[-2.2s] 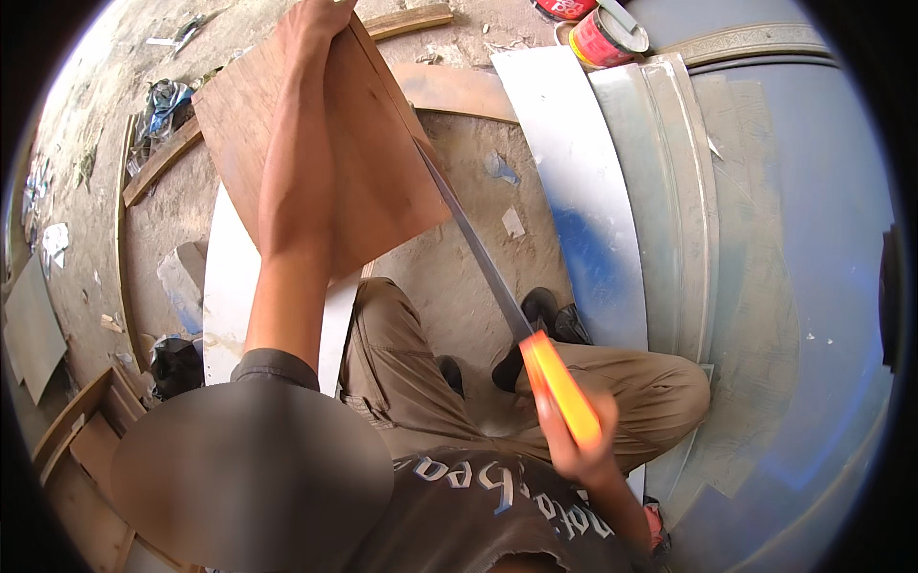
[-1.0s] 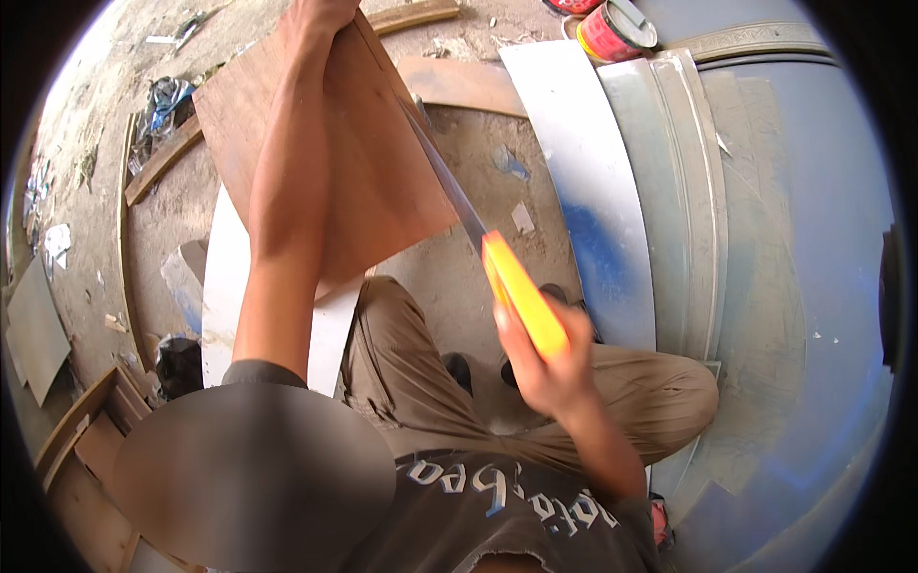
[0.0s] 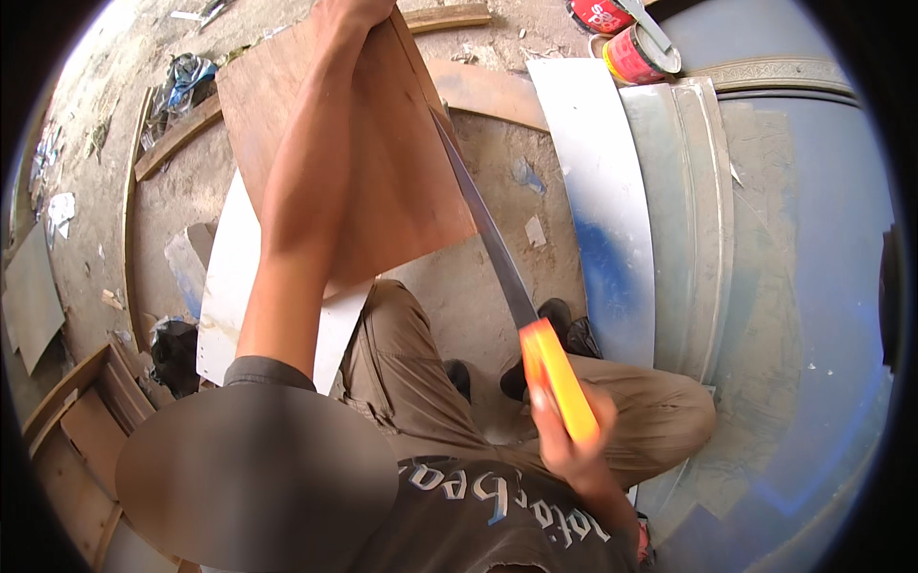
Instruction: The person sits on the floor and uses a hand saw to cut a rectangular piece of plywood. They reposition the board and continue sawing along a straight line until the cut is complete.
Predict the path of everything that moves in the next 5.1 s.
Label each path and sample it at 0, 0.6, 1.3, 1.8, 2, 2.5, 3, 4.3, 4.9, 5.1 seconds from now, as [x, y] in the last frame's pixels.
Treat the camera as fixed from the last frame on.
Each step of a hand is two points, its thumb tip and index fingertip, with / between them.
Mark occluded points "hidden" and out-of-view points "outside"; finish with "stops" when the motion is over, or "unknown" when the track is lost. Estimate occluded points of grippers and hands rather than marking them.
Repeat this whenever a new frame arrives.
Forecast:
hand saw with orange-yellow handle: [525, 315] [542, 354] [541, 265] [578, 282] [562, 291] [568, 296] [561, 286] [575, 325] [535, 226] [568, 258]
brown plywood board: [349, 146] [378, 156] [392, 150] [398, 150] [375, 147] [380, 157] [383, 156] [335, 126] stops
left hand: outside/[372, 2] outside/[404, 11] outside/[424, 6] outside/[385, 3] outside/[371, 1] outside/[391, 7] outside/[397, 6] [368, 122]/[314, 94] [376, 123]/[320, 95] [375, 126]/[318, 98]
right hand: [537, 385]/[535, 384] [546, 405]/[544, 398] [545, 324]/[541, 324] [585, 351]/[582, 361] [577, 357]/[575, 359] [585, 373]/[582, 372] [570, 353]/[566, 355] [589, 410]/[593, 417] [565, 329]/[564, 337] [605, 350]/[601, 365]

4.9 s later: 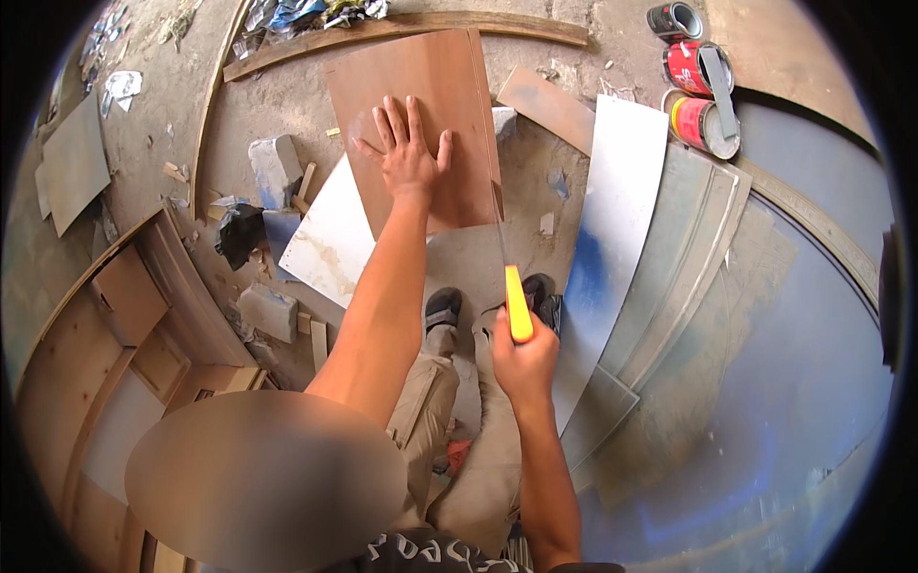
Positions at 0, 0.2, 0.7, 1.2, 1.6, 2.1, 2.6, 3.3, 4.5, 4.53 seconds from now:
hand saw with orange-yellow handle: [511, 269] [515, 295] [516, 272] [517, 297] [516, 341] [517, 279] [521, 335] [520, 315] [513, 331] [515, 331]
right hand: [501, 324]/[502, 326] [511, 342]/[510, 346] [505, 313]/[507, 325] [506, 343]/[506, 352] [510, 371]/[511, 385] [513, 334]/[512, 348] [514, 355]/[514, 368] [515, 347]/[513, 364] [505, 366]/[506, 381] [507, 366]/[507, 381]

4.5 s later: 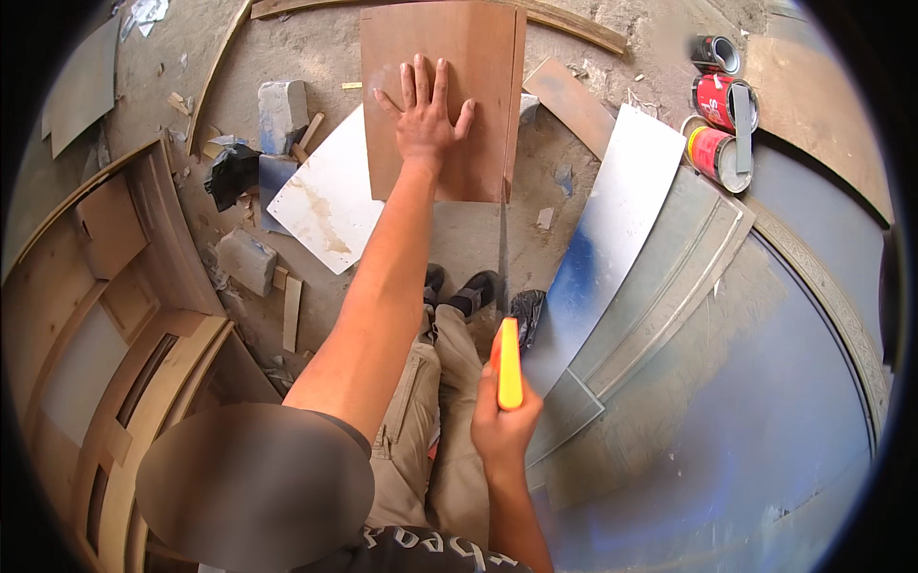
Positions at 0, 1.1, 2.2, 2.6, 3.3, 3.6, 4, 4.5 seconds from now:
hand saw with orange-yellow handle: [506, 312] [511, 270] [515, 274] [538, 275] [508, 166] [531, 157] outside [487, 51]
brown plywood board: [440, 100] hidden hidden [435, 101] [444, 110] [434, 125] [447, 122] [455, 154]
right hand: [493, 347]/[489, 363] [496, 328]/[494, 337] [495, 343]/[493, 345] [509, 333]/[510, 340] [469, 194]/[494, 191] [489, 196]/[525, 179] [470, 51]/[490, 15] [480, 97]/[503, 81]

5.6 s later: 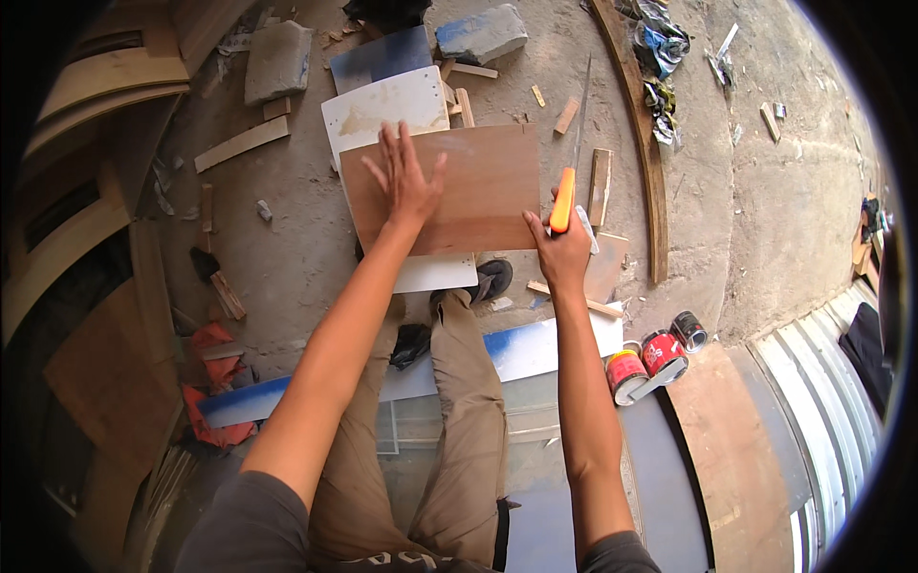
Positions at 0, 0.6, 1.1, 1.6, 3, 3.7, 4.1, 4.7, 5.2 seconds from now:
hand saw with orange-yellow handle: [571, 165] [531, 224] [512, 240] [508, 255] [530, 257] [527, 250] [527, 222] [529, 278] [525, 282]
brown plywood board: [445, 191] [430, 201] [429, 205] [427, 209] [432, 212] hidden hidden [434, 215] [432, 217]
right hand: [531, 216]/[553, 198] [506, 290]/[518, 270] [480, 305]/[492, 293] [481, 331]/[485, 344] [512, 337]/[517, 360] [513, 322]/[517, 340] [516, 298]/[519, 312] [518, 346]/[521, 357] [511, 355]/[514, 364]

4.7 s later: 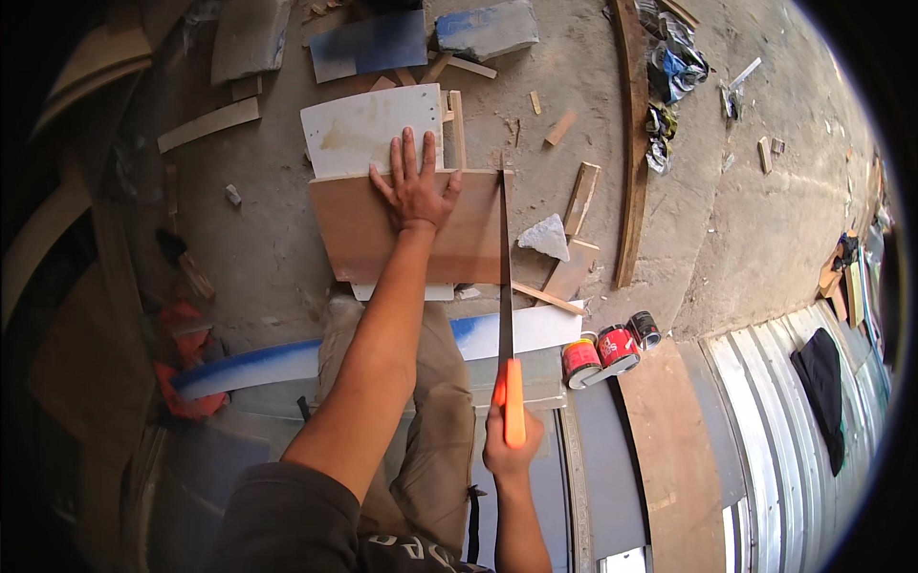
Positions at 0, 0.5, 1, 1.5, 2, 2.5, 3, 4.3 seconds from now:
hand saw with orange-yellow handle: [508, 329] [503, 327] [505, 312] [504, 288] [510, 257] [508, 249] [511, 250] [514, 242]
right hand: [494, 391]/[495, 398] [486, 393]/[488, 399] [492, 379]/[494, 385] [488, 356]/[492, 366] [496, 326]/[498, 335] [491, 317]/[494, 332] [497, 321]/[499, 333] [508, 306]/[508, 318]

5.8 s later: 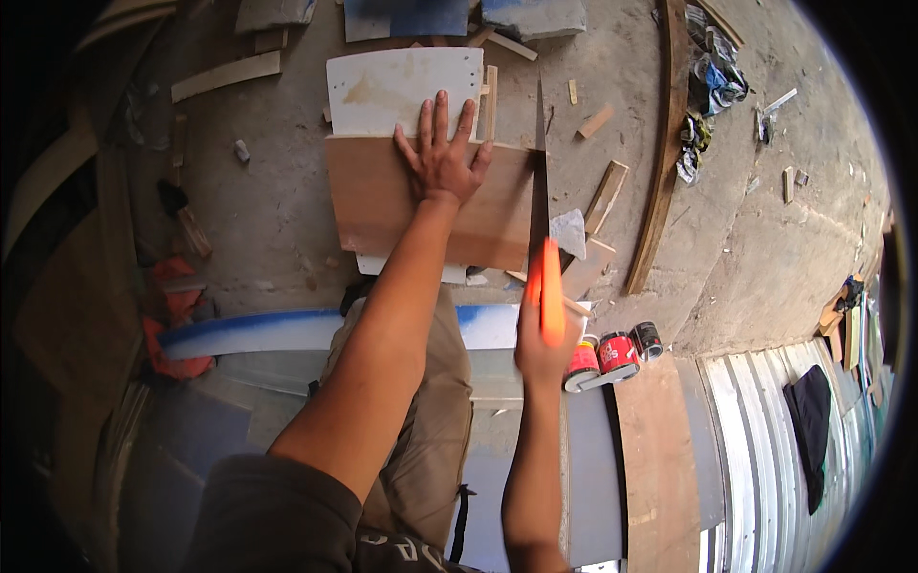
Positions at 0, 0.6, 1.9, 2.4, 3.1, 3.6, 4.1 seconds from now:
hand saw with orange-yellow handle: [545, 232] [546, 183] [529, 187] [529, 208] [510, 311] [508, 295] [512, 258]
left hand: [490, 143]/[474, 102] [487, 145]/[472, 104] [496, 108]/[491, 94] [490, 116]/[485, 111] stops
right hand: [530, 292]/[530, 305] [524, 253]/[523, 263] [501, 240]/[501, 246] [491, 288]/[507, 264] [476, 383]/[483, 367] [474, 369]/[487, 346] [477, 329]/[481, 322]

